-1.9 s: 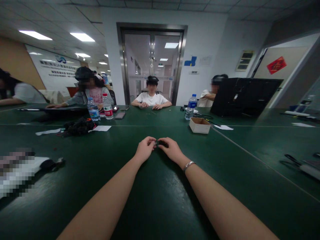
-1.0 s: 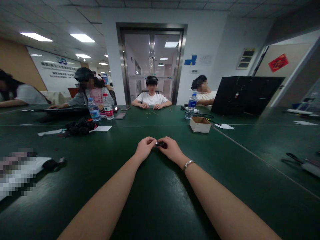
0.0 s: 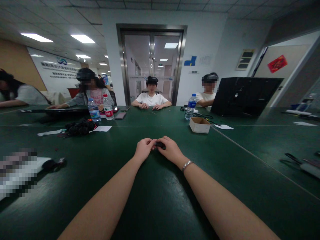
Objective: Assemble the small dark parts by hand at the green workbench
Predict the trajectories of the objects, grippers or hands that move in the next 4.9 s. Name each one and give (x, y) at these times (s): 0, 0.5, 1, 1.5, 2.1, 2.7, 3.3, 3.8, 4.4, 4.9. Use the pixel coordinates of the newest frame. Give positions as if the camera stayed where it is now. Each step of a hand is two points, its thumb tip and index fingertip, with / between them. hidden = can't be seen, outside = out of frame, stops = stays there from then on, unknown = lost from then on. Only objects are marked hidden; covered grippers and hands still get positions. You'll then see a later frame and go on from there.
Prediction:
left hand: (156, 140)/(155, 145) (156, 140)/(155, 145) (155, 138)/(153, 148) (158, 142)/(155, 139) (156, 141)/(157, 139) (156, 141)/(155, 141) (156, 142)/(155, 143) (168, 143)/(168, 143) (161, 143)/(162, 141) (154, 142)/(153, 148)

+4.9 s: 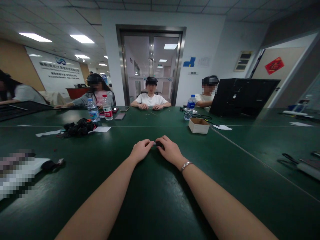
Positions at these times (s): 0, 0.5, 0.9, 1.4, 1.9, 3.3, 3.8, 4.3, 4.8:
left hand: (154, 142)/(152, 148) (154, 142)/(154, 146) (153, 146)/(154, 142) (154, 143)/(153, 145) (153, 143)/(153, 143) (152, 140)/(150, 150) (153, 140)/(152, 147) (153, 142)/(153, 140) (153, 142)/(154, 143)

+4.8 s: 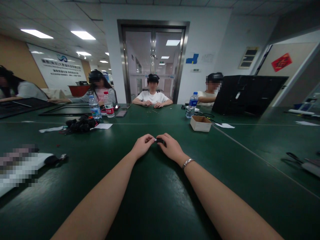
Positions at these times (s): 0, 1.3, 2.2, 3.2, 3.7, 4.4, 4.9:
small dark metal-tipped part: (155, 140) (256, 151) (258, 154) (260, 156) stops
rounded black part: (161, 141) hidden hidden hidden hidden (239, 147) (239, 147)
small dark metal-tipped part: (63, 158) hidden hidden hidden hidden hidden (157, 136)
rounded black part: (51, 161) hidden hidden hidden hidden hidden (160, 140)
left hand: (155, 140)/(155, 141) (69, 159)/(72, 152) (147, 144)/(149, 140) (148, 144)/(150, 141) (148, 144)/(150, 141) (147, 143)/(150, 140) (154, 132)/(159, 135)
right hand: (159, 144)/(157, 139) (250, 147)/(255, 153) (258, 147)/(259, 156) (256, 148)/(269, 153) (267, 158)/(274, 160) (212, 137)/(214, 134) (156, 145)/(157, 141)

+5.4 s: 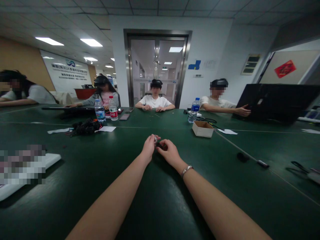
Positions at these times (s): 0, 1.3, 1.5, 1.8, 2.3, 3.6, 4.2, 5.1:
left hand: (153, 135)/(157, 138) (158, 142)/(158, 144) (159, 142)/(158, 144) (158, 141)/(157, 146) (160, 144)/(159, 143) (159, 141)/(158, 141) (160, 141)/(159, 142) (161, 143)/(161, 143)
right hand: (158, 149)/(159, 146) (162, 148)/(160, 144) (162, 148)/(160, 144) (161, 148)/(160, 144) (162, 148)/(160, 144) (163, 141)/(161, 144) stops

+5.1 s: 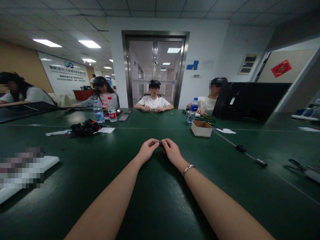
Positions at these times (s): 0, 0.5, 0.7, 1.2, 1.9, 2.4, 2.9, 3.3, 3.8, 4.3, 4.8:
right hand: (162, 140)/(160, 145) (162, 141)/(160, 144) (162, 141)/(160, 144) (162, 141)/(160, 144) (161, 141)/(160, 144) (159, 147)/(159, 143) (161, 147)/(159, 144) (161, 150)/(159, 145) (161, 150)/(159, 146) (161, 149)/(158, 145) (160, 147)/(158, 143)

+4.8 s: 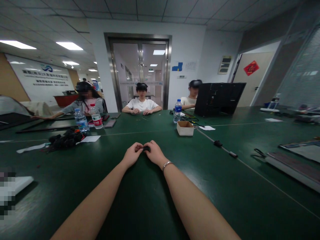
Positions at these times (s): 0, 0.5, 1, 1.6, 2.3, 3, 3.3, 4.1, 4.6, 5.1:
small dark metal-tipped part: (142, 149) (142, 148) (143, 147) (143, 147) (142, 147) (142, 147) (142, 147) (126, 141) (63, 160) hidden
left hand: (142, 149)/(142, 148) (142, 146)/(142, 149) (142, 146)/(142, 147) (142, 147)/(143, 147) (143, 147)/(142, 147) (141, 149)/(142, 144) (142, 148)/(143, 147) (126, 142)/(127, 142) (64, 162)/(61, 166) (58, 169)/(50, 173)
right hand: (146, 151)/(143, 148) (146, 150)/(143, 147) (146, 150)/(143, 146) (147, 149)/(145, 146) (147, 150)/(144, 147) (147, 150)/(144, 147) (146, 150)/(144, 146) (141, 152)/(142, 138) (214, 143)/(223, 139) (214, 144)/(214, 144)

